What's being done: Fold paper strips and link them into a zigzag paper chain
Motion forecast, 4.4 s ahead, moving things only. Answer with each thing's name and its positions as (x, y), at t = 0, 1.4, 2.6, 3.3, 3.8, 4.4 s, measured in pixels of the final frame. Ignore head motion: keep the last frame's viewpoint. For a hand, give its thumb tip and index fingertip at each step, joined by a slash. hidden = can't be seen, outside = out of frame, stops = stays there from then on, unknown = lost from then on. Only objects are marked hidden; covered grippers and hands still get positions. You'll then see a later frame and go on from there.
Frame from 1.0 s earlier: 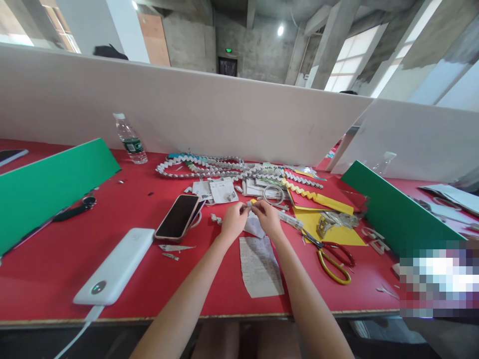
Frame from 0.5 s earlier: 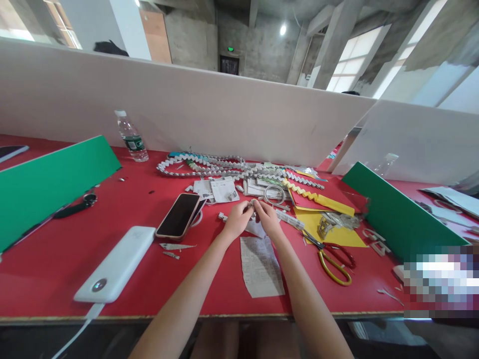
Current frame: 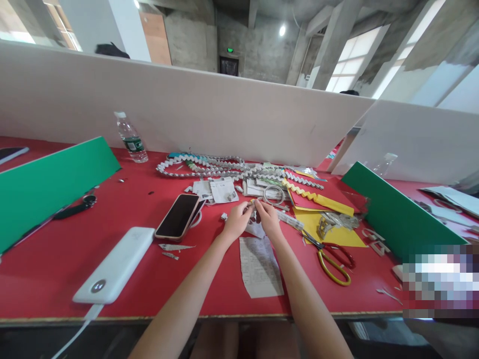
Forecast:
short grey zigzag paper chain: (250, 211) (221, 223) (221, 222) stops
folded paper strip: hidden (291, 200) (291, 194) (265, 201) (261, 203) (258, 203)
left hand: (255, 205)/(253, 213) (254, 210)/(252, 211) (254, 211)/(253, 211) (259, 213)/(261, 202) (256, 209)/(257, 209) (252, 206)/(252, 208)
right hand: (257, 200)/(256, 214) (287, 206)/(292, 207) (296, 198)/(293, 198) (274, 198)/(274, 197) (269, 197)/(266, 195) (263, 201)/(260, 198)

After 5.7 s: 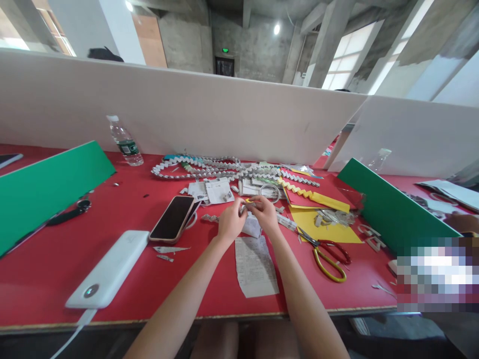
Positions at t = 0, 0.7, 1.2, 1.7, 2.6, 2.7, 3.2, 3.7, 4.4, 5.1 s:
short grey zigzag paper chain: (215, 218) (214, 217) (216, 218) (216, 218) (239, 204) (238, 205) (242, 210) (243, 209) (244, 227) (246, 231)
folded paper strip: (249, 203) (247, 204) (246, 204) (246, 203) (263, 198) (261, 197) (262, 197) (259, 198) (251, 198) (250, 201)
left hand: (245, 210)/(246, 205) (240, 207)/(242, 197) (245, 211)/(249, 194) (243, 207)/(246, 191) (242, 205)/(242, 197) (245, 203)/(244, 198) (241, 194)/(248, 199) (249, 200)/(246, 193) (252, 203)/(245, 196) (254, 206)/(247, 197)
right hand: (249, 207)/(250, 202) (249, 205)/(248, 200) (248, 206)/(248, 202) (249, 204)/(248, 204) (271, 193)/(271, 195) (268, 194)/(269, 195) (264, 195)/(265, 195) (263, 197)/(260, 195) (255, 198)/(256, 197) (253, 200)/(253, 202)

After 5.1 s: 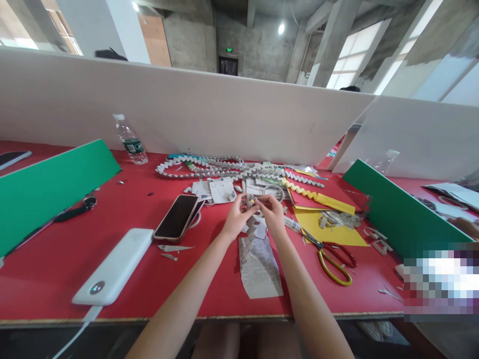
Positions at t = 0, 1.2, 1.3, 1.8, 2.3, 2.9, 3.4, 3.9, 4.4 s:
short grey zigzag paper chain: (250, 231) (244, 232) (243, 232) (236, 238) (236, 243) (247, 234) (258, 233) stops
right hand: (257, 200)/(257, 202) (256, 202)/(259, 207) (256, 203)/(258, 208) (256, 204)/(261, 200) (256, 204)/(262, 205) (258, 199)/(265, 204) (264, 198)/(271, 207) stops

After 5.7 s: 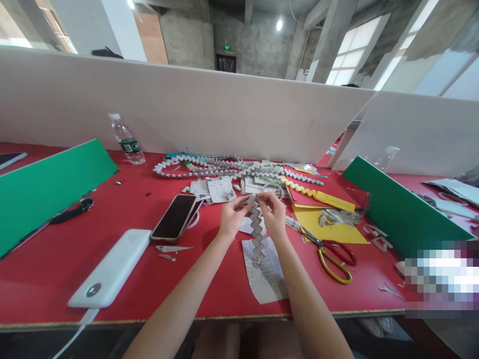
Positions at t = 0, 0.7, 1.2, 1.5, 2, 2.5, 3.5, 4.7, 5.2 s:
short grey zigzag paper chain: (257, 231) (252, 231) (248, 231) (240, 231) (248, 210) (248, 203) stops
right hand: (260, 199)/(257, 196) (259, 200)/(254, 195) (262, 198)/(257, 201) (260, 202)/(257, 205) (259, 204)/(255, 207) (261, 199)/(255, 198) stops

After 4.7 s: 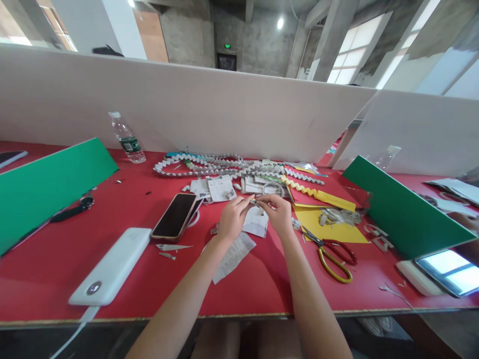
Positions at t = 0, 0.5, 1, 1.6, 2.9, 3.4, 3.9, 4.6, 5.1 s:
short grey zigzag paper chain: (251, 203) (252, 202) (253, 203) (244, 209) (237, 235) (243, 231) (238, 229) stops

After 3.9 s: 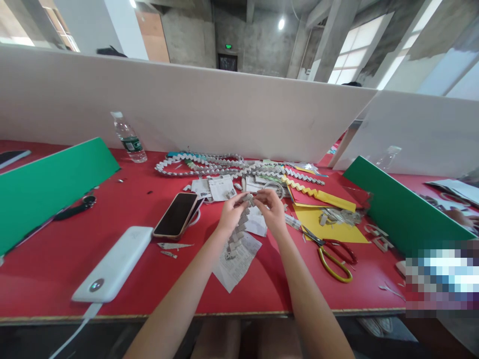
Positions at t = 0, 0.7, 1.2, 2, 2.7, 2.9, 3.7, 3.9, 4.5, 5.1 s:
short grey zigzag paper chain: (239, 228) (239, 227) (241, 227) (249, 232) (254, 232) (249, 228) (243, 209) (244, 209) (246, 211) (240, 229)
right hand: (256, 200)/(258, 193) (255, 201)/(250, 199) (256, 201)/(251, 197) (257, 199)/(259, 201) (258, 198)/(258, 199) (257, 199)/(258, 198) (251, 203)/(248, 191) (253, 202)/(249, 192) (256, 200)/(249, 192) (255, 199)/(255, 192)

